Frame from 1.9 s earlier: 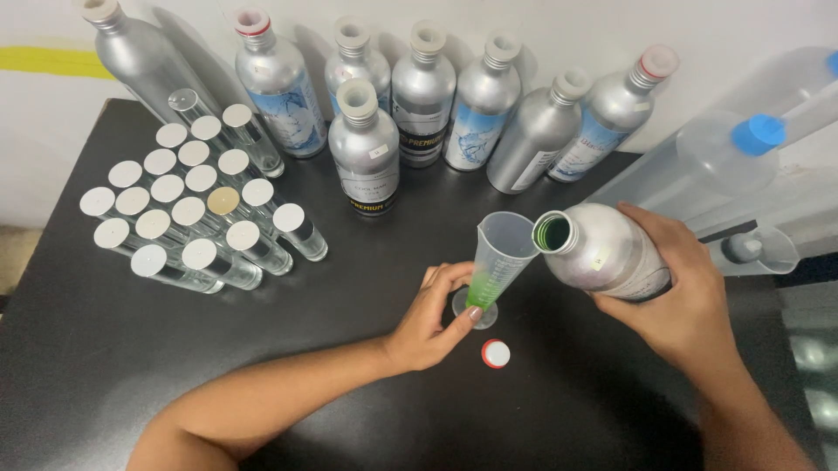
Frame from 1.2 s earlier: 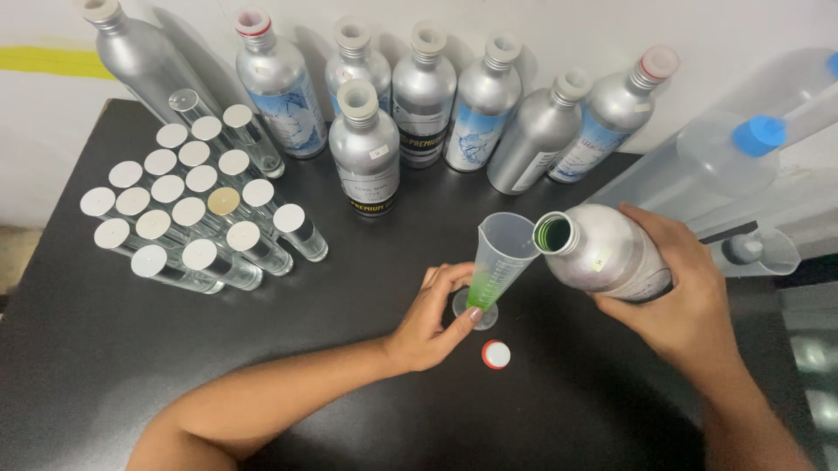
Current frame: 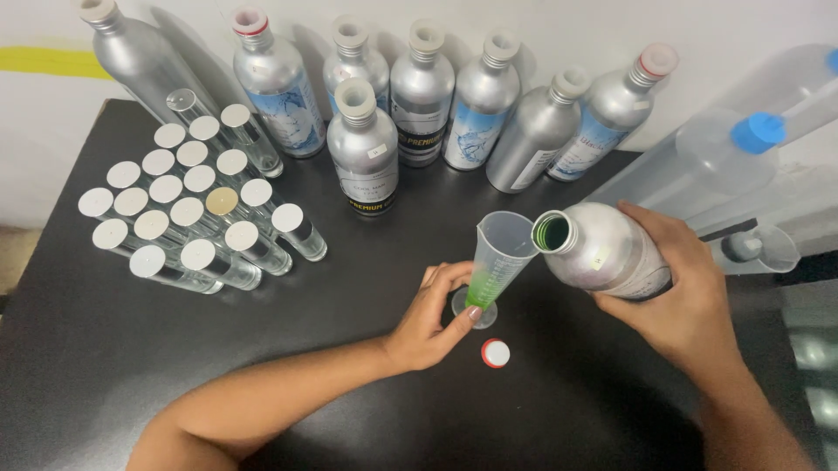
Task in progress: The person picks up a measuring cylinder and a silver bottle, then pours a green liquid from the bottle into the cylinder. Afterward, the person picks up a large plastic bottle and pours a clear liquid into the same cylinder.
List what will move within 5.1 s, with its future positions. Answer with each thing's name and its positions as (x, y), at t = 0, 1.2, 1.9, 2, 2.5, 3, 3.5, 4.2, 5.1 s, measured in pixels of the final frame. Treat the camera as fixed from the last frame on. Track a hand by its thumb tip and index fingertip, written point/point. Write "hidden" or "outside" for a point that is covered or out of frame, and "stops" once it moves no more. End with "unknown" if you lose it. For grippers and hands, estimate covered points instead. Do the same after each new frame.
silver aluminium bottle with white and black label: (609, 253) (598, 253) (591, 236) (590, 236) (573, 240) (567, 237) (564, 231) stops
white bottle cap with red ring: (495, 353) (495, 353) (495, 353) (495, 353) (495, 353) (495, 353) (495, 353) (495, 353) (501, 370)
right hand: (596, 290)/(621, 213) (575, 294)/(605, 215) (548, 283)/(591, 213) (545, 283)/(585, 217) (532, 282)/(567, 224) (527, 281)/(564, 225) (522, 271)/(554, 223) (573, 303)/(596, 255) (499, 388)/(483, 368)

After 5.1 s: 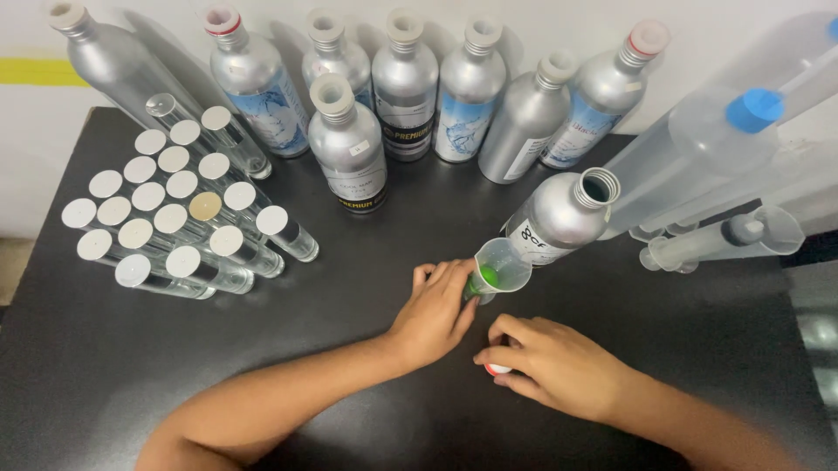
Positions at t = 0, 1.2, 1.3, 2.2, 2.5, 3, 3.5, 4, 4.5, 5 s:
white bottle cap with red ring: (498, 365) (621, 177) (613, 175) (603, 178) stops
right hand: (497, 382)/(480, 362) (616, 202)/(654, 182) (610, 194)/(644, 181) (612, 195)/(627, 183) (600, 197)/(627, 185) (613, 190)/(589, 150) (627, 195)/(590, 147) (615, 192)/(591, 154) (599, 202)/(604, 148) (613, 201)/(603, 141)

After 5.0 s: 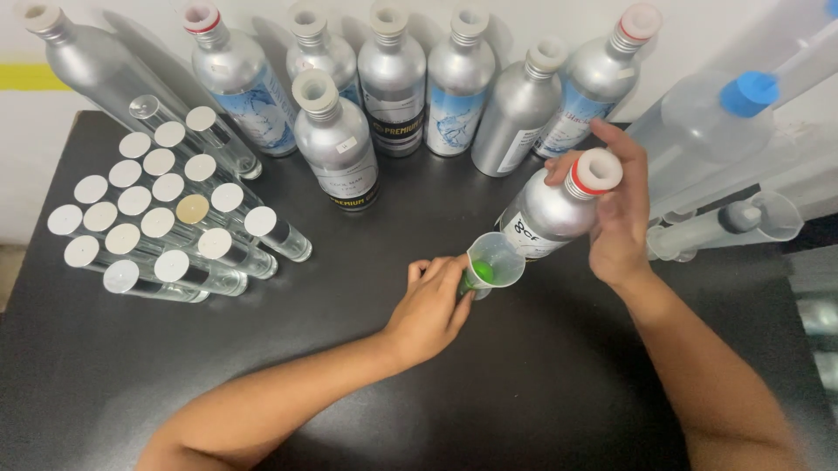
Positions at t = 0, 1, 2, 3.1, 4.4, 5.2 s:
right hand: (605, 192)/(594, 130) (629, 189)/(596, 132) (604, 186)/(594, 143) (600, 191)/(610, 144) (587, 194)/(613, 149) (616, 187)/(578, 147)

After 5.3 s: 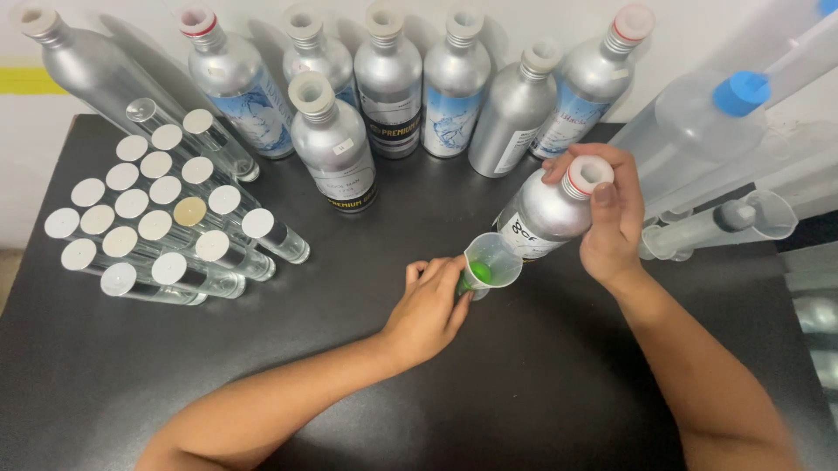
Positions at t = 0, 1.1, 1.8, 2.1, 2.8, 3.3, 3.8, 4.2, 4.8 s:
clear conical measuring cylinder: (487, 266) (487, 267) (485, 267) (486, 266) (487, 265) (487, 267) (490, 266) (496, 280) (529, 306)
silver aluminium bottle with white and black label: (541, 215) (522, 198) (474, 157) stops
white bottle cap with red ring: (589, 174) (553, 159) (495, 101) stops
large plastic wash bottle with blue cap: (672, 143) (672, 143) (672, 143) (672, 143) (672, 143) (672, 143) (658, 150) (634, 161) (554, 208)
left hand: (466, 297)/(472, 265) (467, 296)/(473, 264) (466, 297)/(474, 263) (467, 298)/(473, 264) (466, 297)/(472, 266) (469, 296)/(472, 267) (473, 297)/(475, 270) (482, 313)/(481, 283) (501, 337)/(507, 296)
right hand: (609, 187)/(574, 147) (507, 237)/(562, 224) (476, 224)/(463, 205) (473, 230)/(462, 205) (483, 220)/(473, 198) (640, 139)/(789, 123) (646, 131)/(798, 86) (621, 146)/(763, 94) (552, 244)/(657, 143)

